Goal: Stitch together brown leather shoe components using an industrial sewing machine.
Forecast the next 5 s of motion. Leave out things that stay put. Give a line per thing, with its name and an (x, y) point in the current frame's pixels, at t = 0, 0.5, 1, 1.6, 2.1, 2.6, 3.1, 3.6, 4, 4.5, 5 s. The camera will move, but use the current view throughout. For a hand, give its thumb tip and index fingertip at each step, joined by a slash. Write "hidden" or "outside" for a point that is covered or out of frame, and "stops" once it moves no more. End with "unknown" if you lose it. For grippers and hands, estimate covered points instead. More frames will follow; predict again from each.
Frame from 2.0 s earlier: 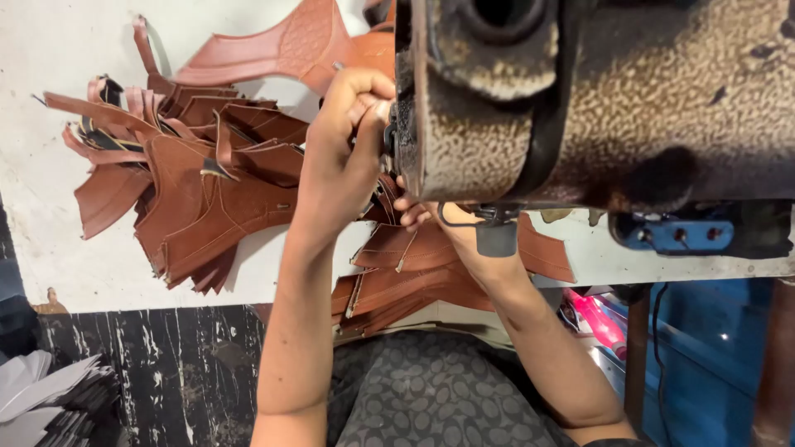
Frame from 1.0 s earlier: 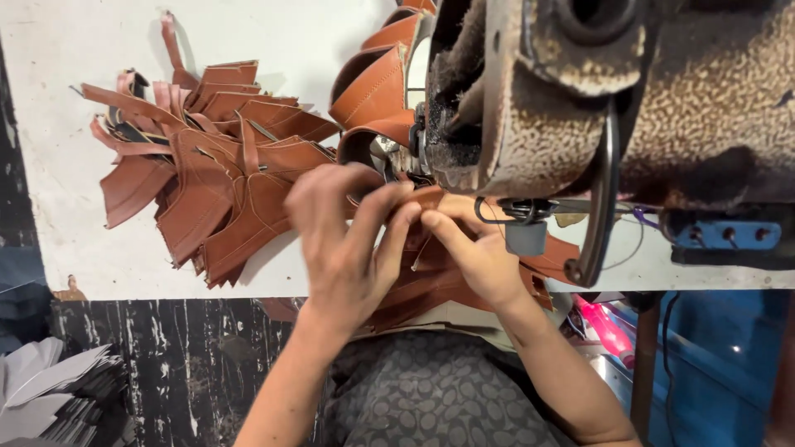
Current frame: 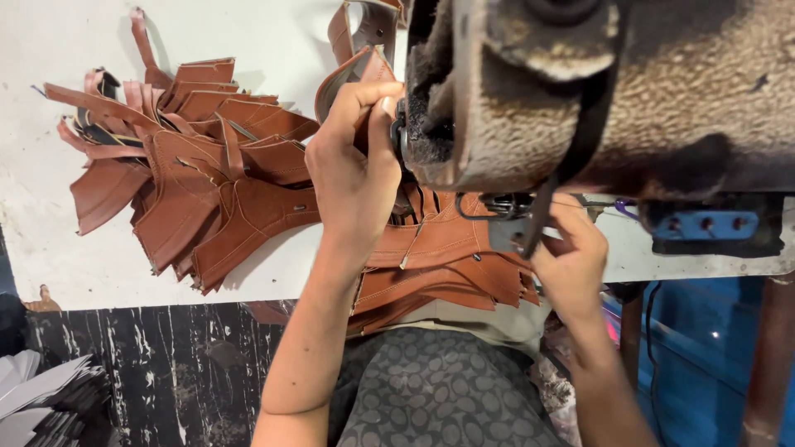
brown leather sandal upper: (368, 84) (313, 108) stops
brown leather sandal upper: (447, 238) (418, 314) (286, 133) (306, 55) (314, 11) (330, 69) (347, 143) (364, 157) (378, 159) (298, 112) (340, 145)
brown leather sandal upper: hidden hidden hidden (426, 242) (426, 242) (426, 242) (426, 242) (426, 242) (426, 242) (426, 242) (454, 252)
left hand: (380, 103)/(393, 92) (495, 392)/(482, 336) (385, 188)/(378, 154) (381, 131)/(386, 101) (384, 79)/(373, 39) (239, 118)/(203, 58) (396, 196)/(379, 181) (379, 172)/(379, 163) (376, 153)/(383, 136) (347, 89)/(367, 93) (381, 260)/(368, 246)
right hand: (523, 222)/(524, 205) (532, 346)/(515, 317) (420, 194)/(415, 194) (424, 170)/(410, 161) (455, 177)/(431, 170) (436, 224)/(437, 203) (423, 199)/(412, 201) (419, 187)/(415, 179) (424, 189)/(423, 179) (468, 226)/(464, 207) (464, 308)/(478, 256)

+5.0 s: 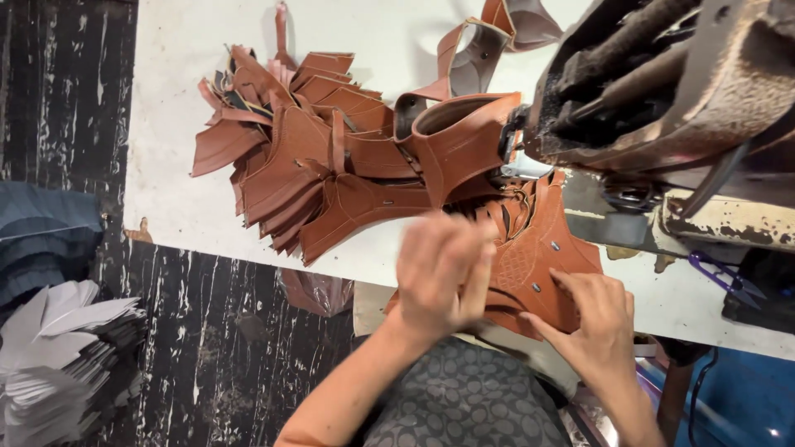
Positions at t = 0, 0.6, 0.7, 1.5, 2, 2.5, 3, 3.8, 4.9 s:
brown leather sandal upper: (528, 263) (405, 271) (412, 155) (446, 81) (487, 28) (470, 44) (473, 51) (478, 129) (494, 108)
brown leather sandal upper: hidden hidden hidden (526, 259) (526, 259) (526, 259) (526, 259) (526, 259) (521, 277)
left hand: (487, 240)/(487, 221) (487, 284)/(497, 281) (488, 222)/(480, 179) (506, 146)/(518, 119) (525, 85)/(534, 60) (392, 54)/(394, 30) (392, 74)/(395, 55) (501, 175)/(504, 166) (515, 114)/(532, 107)
right hand: (528, 318)/(555, 269) (538, 261)/(509, 249) (534, 213)/(517, 221) (532, 187)/(523, 182) (541, 189)/(518, 185) (542, 229)/(522, 226) (486, 234)/(472, 203) (521, 202)/(504, 207) (549, 309)/(573, 259)

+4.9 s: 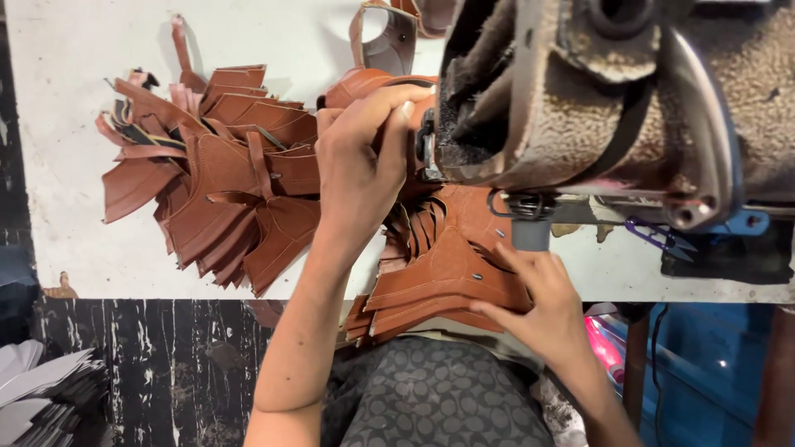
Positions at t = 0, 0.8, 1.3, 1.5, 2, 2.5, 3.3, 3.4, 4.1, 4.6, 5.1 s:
brown leather sandal upper: (453, 267) (302, 187) (318, 110) (323, 102) (333, 51) (330, 23) (362, 120) (371, 113) (369, 117) (369, 127) (388, 158)
left hand: (406, 104)/(424, 94) (406, 233)/(382, 180) (409, 176)/(406, 130) (412, 169)/(410, 125) (421, 125)/(430, 94) (363, 105)/(345, 43) (417, 183)/(410, 161) (424, 170)/(411, 156) (394, 150)/(405, 138) (398, 176)/(412, 165) (401, 163)/(408, 148)
right hand: (485, 294)/(503, 240) (461, 213)/(438, 211) (439, 180)/(438, 180) (442, 182)/(438, 180) (454, 179)/(441, 167) (462, 195)/(453, 191) (434, 203)/(424, 192) (446, 190)/(431, 184) (442, 188)/(415, 189) (426, 190)/(402, 171) (440, 183)/(427, 197)

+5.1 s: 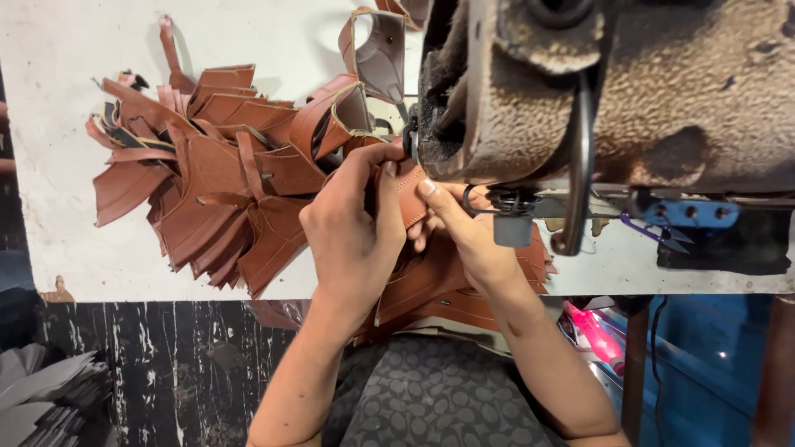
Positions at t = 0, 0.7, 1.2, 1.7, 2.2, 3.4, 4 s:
brown leather sandal upper: (379, 161) (352, 109) (359, 151) stops
stack of brown leather pieces: (432, 310) (432, 310) (432, 310) (435, 327) (480, 319) (449, 244) (449, 244)
brown leather sandal upper: hidden hidden hidden hidden hidden (303, 203) (301, 106)
left hand: (387, 168)/(393, 153) (394, 115)/(399, 112) (388, 243)/(385, 235) (429, 359)/(397, 314) (462, 367)/(435, 318) (420, 224)/(398, 187) (387, 163)/(392, 123)
right hand: (430, 186)/(417, 201) (472, 210)/(458, 193) (503, 295)/(511, 281) (454, 362)/(467, 307) (500, 371)/(512, 316) (443, 198)/(445, 210) (430, 192)/(427, 185)

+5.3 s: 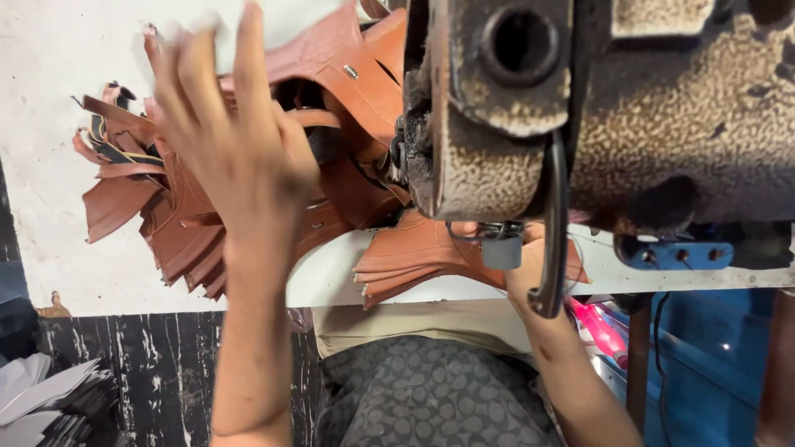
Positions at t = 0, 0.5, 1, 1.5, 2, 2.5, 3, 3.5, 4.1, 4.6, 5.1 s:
brown leather sandal upper: (329, 56) (356, 171) (360, 162) (368, 166) (373, 133) (363, 137) (363, 137) (363, 137) (363, 137) (363, 137) hidden
brown leather sandal upper: (435, 238) (435, 238) (435, 238) (435, 238) (435, 238) (438, 249) (310, 165) (297, 123) (294, 62) (299, 52) (339, 143)
left hand: (250, 91)/(236, 15) (394, 316)/(386, 233) (373, 193)/(380, 182) (371, 182)/(379, 165) (371, 124)/(388, 113) (451, 338)/(435, 294) (378, 224)/(373, 182) (369, 191)/(370, 168) (377, 122)/(382, 111) (208, 89)/(194, 43) (378, 232)/(377, 206)
right hand: (478, 216)/(469, 205) (379, 306)/(400, 257) (420, 213)/(407, 209) (415, 198)/(410, 191) (479, 230)/(477, 223) (475, 314)/(505, 271) (420, 211)/(410, 221) (409, 201)/(407, 193) (419, 196)/(404, 193) (434, 217)/(422, 216) (410, 243)/(386, 213)

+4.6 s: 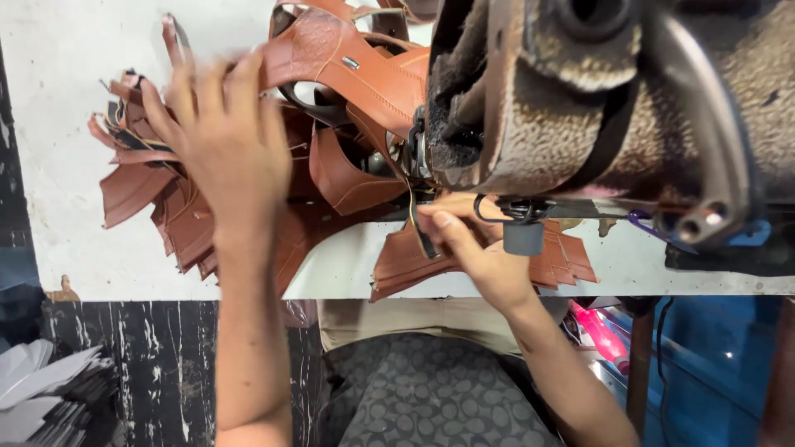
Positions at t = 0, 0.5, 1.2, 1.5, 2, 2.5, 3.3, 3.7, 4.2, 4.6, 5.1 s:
brown leather sandal upper: (325, 52) (363, 140) (389, 170) (393, 169) (403, 123) (364, 173) stops
brown leather sandal upper: (429, 248) (429, 248) (429, 248) (429, 248) (459, 244) (345, 295) (308, 128) (321, 84) (325, 47) (325, 35) (320, 54)
left hand: (238, 85)/(228, 41) (397, 228)/(398, 202) (385, 188)/(392, 172) (387, 174)/(395, 160) (393, 127)/(407, 113) (475, 345)/(425, 299) (390, 181)/(392, 148) (396, 140)/(401, 118) (359, 100)/(344, 46) (246, 128)/(239, 87) (243, 160)/(221, 116)
right hand: (449, 216)/(437, 215) (426, 241)/(404, 211) (428, 193)/(421, 183) (429, 192)/(422, 184) (488, 282)/(517, 245) (458, 329)/(439, 305) (428, 195)/(429, 194) (444, 198)/(426, 184) (467, 198)/(447, 196) (438, 219)/(424, 211) (401, 254)/(390, 238)

